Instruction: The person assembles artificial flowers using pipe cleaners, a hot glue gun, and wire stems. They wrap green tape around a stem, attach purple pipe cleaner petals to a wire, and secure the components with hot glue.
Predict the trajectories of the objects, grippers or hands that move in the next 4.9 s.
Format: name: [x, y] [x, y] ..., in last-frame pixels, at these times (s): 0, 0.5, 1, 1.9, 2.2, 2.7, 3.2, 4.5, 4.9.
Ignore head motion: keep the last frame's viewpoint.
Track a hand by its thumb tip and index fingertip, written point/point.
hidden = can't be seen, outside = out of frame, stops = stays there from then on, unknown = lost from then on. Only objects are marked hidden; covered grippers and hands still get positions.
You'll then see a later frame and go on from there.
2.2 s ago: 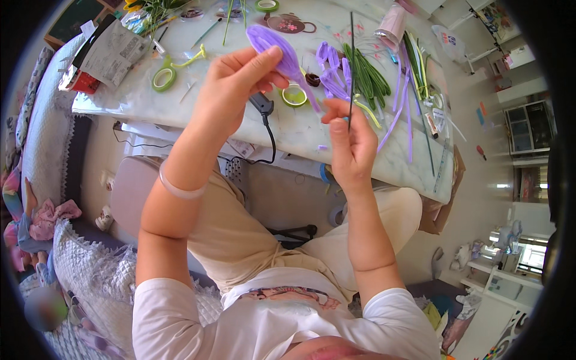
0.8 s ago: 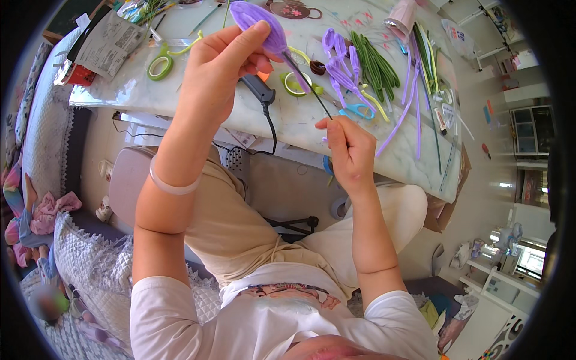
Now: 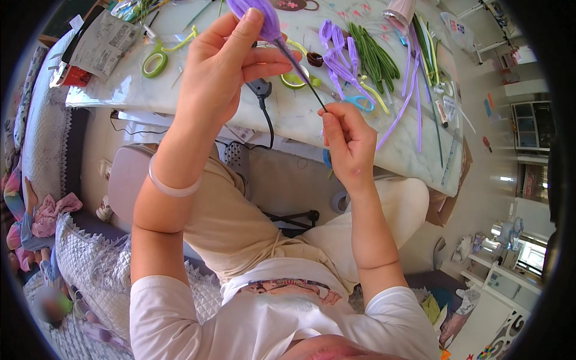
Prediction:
dark green wire stem: [318, 99] [327, 94] [323, 96] [331, 101] [344, 98] [326, 103] [325, 100] [308, 104] [319, 143]
purple pipe cleaner petal: [256, 13] outside [282, 0] outside outside outside outside [285, 2] [342, 40]
left hand: [243, 16]/[270, 23] [290, 53]/[303, 40] [305, 67]/[310, 55] [295, 53]/[304, 32] [274, 32]/[277, 27] [314, 64]/[312, 60] [309, 56]/[311, 46] [304, 65]/[299, 47] [329, 111]/[336, 91]
right hand: [326, 116]/[325, 115] [333, 113]/[327, 112] [329, 117]/[322, 116] [334, 124]/[321, 129] [344, 126]/[328, 131] [335, 128]/[319, 134] [331, 129]/[316, 134] [317, 126]/[302, 127] [369, 43]/[332, 39]

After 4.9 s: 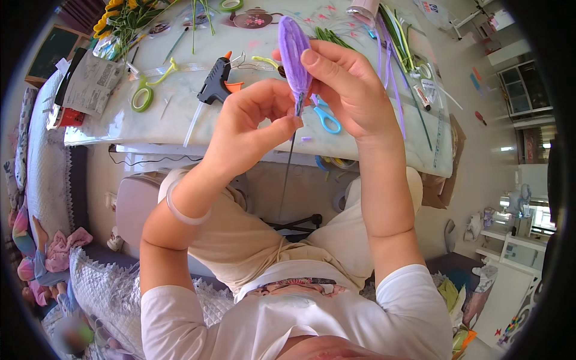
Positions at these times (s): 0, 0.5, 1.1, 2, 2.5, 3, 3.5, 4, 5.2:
dark green wire stem: [291, 151] [283, 154] [244, 134] [284, 142] [279, 143] [282, 141] [273, 141] [277, 142] [286, 98]
purple pipe cleaner petal: [293, 54] [304, 46] [227, 34] [296, 39] [292, 41] [288, 43] [281, 45] [273, 45] [288, 39]
purple pipe cleaner petal: hidden hidden [309, 75] [326, 53] [323, 51] [322, 53] [326, 61] [329, 62] [332, 58]
left hand: [295, 121]/[298, 102] [288, 117]/[292, 94] [236, 86]/[238, 64] [289, 102]/[296, 84] [285, 105]/[292, 86] [287, 106]/[291, 89] [285, 104]/[285, 89] [282, 105]/[284, 92] [280, 107]/[283, 80]
right hand: [316, 51]/[286, 55] [302, 55]/[295, 46] [324, 82]/[326, 77] [325, 72]/[319, 68] [318, 71]/[313, 67] [318, 74]/[314, 70] [313, 79]/[312, 75] [312, 82]/[313, 74] [315, 76]/[316, 72]

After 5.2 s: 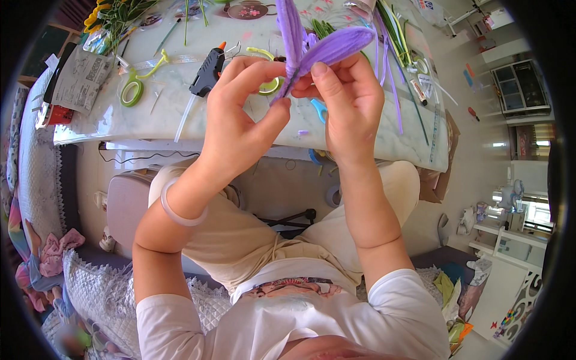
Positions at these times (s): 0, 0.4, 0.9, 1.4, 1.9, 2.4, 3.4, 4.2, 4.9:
dark green wire stem: [286, 88] [292, 80] [294, 80] [293, 77] [272, 73] [224, 142] [173, 117] [205, 130] [207, 131]
purple pipe cleaner petal: [290, 27] [299, 26] [299, 26] [294, 25] [264, 15] [204, 36] [123, 41] [180, 29] [185, 31]
purple pipe cleaner petal: [337, 47] [341, 44] [346, 46] [342, 45] [318, 28] [246, 41] [157, 21] [229, 18] [235, 22]
black hot glue gun: [208, 73] [208, 73] [208, 73] [208, 73] [208, 73] [208, 73] [284, 58] [264, 75] [268, 74]
left hand: [279, 98]/[283, 69] [281, 97]/[292, 68] [283, 95]/[292, 82] [282, 93]/[290, 83] [263, 84]/[274, 77] [214, 102]/[227, 92] [147, 78]/[159, 66] [194, 80]/[207, 69] [197, 81]/[211, 70]
right hand: [318, 65]/[319, 62] [325, 61]/[322, 60] [324, 64]/[325, 64] [325, 68]/[326, 64] [305, 58]/[301, 52] [245, 55]/[246, 67] [273, 78]/[287, 60] [245, 107]/[249, 101] [248, 105]/[252, 96]

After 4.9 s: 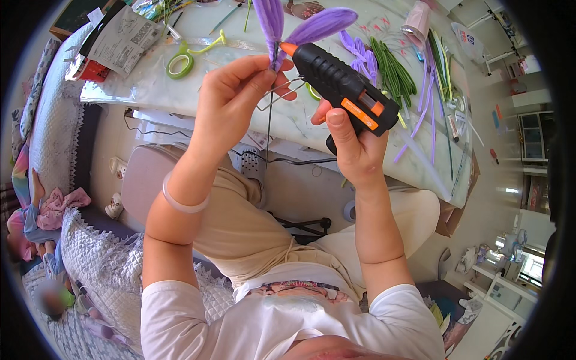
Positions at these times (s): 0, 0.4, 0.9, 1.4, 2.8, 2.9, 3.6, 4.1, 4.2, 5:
dark green wire stem: [269, 124] [269, 125] [270, 126] [240, 101] [270, 125] [271, 125] [277, 126] [279, 125] [280, 125] [302, 85]
purple pipe cleaner petal: [269, 18] [267, 19] [263, 17] [212, 7] [290, 29] [291, 29] [305, 28] [310, 29] [310, 29] [322, 32]
purple pipe cleaner petal: [321, 25] [320, 24] [315, 21] [253, 3] [357, 47] [358, 47] [361, 54] [363, 55] [364, 56] [372, 49]
black hot glue gun: [344, 85] [341, 88] [335, 92] [316, 68] [311, 105] stops
left hand: [271, 72]/[286, 65] [270, 72]/[284, 65] [268, 71]/[283, 64] [227, 55]/[238, 41] [285, 93]/[302, 80] [285, 94]/[303, 79] [286, 91]/[294, 54] [286, 88]/[293, 51] [286, 89]/[292, 51] [291, 94]/[302, 58]
right hand: [325, 111]/[325, 102] [327, 114]/[321, 94] [325, 120]/[321, 113] [309, 89]/[328, 72] [348, 54]/[335, 57] [344, 56]/[337, 58] [352, 66]/[344, 60] [355, 67]/[344, 62] [359, 65]/[344, 60] [342, 68]/[349, 56]

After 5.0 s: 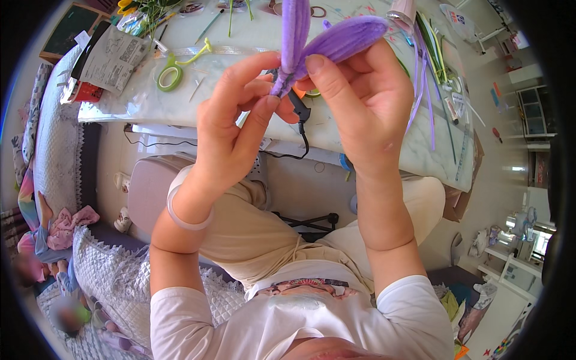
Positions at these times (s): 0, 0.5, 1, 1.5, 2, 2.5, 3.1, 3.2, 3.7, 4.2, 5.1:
dark green wire stem: [282, 85] [284, 85] [270, 132] [285, 132] [284, 131] [273, 128] [239, 112] [240, 108] [227, 100] [203, 100] [331, 107]
purple pipe cleaner petal: [295, 29] [292, 29] [294, 31] [286, 26] [268, 22] [252, 15] [199, 4] [193, 7] [122, 23] [77, 34] outside
purple pipe cleaner petal: [346, 39] [348, 38] [349, 40] [342, 25] [323, 15] [303, 14] outside outside [153, 6] [100, 2] outside
purple pipe cleaner petal: hidden hidden hidden hidden hidden hidden hidden hidden hidden [348, 68] [388, 16]
black hot glue gun: [298, 105] [298, 105] [298, 105] [298, 105] [298, 105] [298, 105] [284, 75] [298, 73] [276, 89] [265, 88] [265, 88]
left hand: [272, 95]/[278, 58] [273, 98]/[277, 59] [277, 101]/[279, 60] [284, 104]/[297, 80] [284, 103]/[299, 86] [267, 89]/[284, 82] [226, 61]/[235, 53] [225, 61]/[233, 54] [176, 56]/[189, 50] [131, 58]/[135, 41] [325, 56]/[329, 51]
right hand: [317, 62]/[324, 49] [319, 59]/[324, 48] [313, 64]/[315, 55] [322, 46]/[318, 46] [311, 38]/[308, 42] [314, 51]/[316, 52] [298, 101]/[305, 75] [309, 99]/[321, 72] [285, 115]/[293, 90] [347, 68]/[355, 71] [381, 39]/[377, 31]

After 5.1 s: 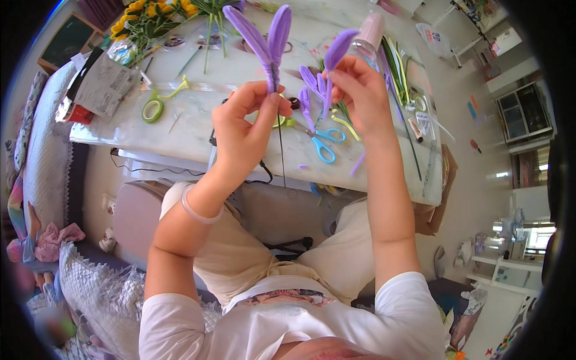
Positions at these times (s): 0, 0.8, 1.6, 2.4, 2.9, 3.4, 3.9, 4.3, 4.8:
dark green wire stem: [281, 139] hidden [318, 157] hidden hidden [317, 175] [313, 175] [320, 176] [321, 181]
purple pipe cleaner petal: [248, 31] [313, 51] [320, 53] [345, 63] [336, 64] [287, 106] [293, 101] [286, 106] [282, 107]
purple pipe cleaner petal: [280, 31] [333, 51] [356, 56] [359, 62] [376, 79] [352, 87] [340, 93] [330, 88] [326, 89]
purple pipe cleaner petal: [338, 49] [355, 72] [359, 70] [379, 84] [396, 109] [374, 137] [373, 132] [371, 116] [372, 120]
left hand: [275, 96]/[280, 91] [306, 115]/[307, 110] [316, 126]/[324, 112] [318, 133]/[327, 121] [322, 147]/[330, 133] [320, 137]/[327, 108] [306, 130]/[317, 134] [304, 132]/[311, 130] [304, 137]/[313, 127]
right hand: [331, 73]/[328, 65] [334, 94]/[333, 89] [330, 103]/[356, 93] [331, 118]/[322, 102] [334, 130]/[320, 121] [323, 147]/[310, 140] [321, 152]/[306, 158] [329, 152]/[332, 117] [325, 152]/[328, 115]

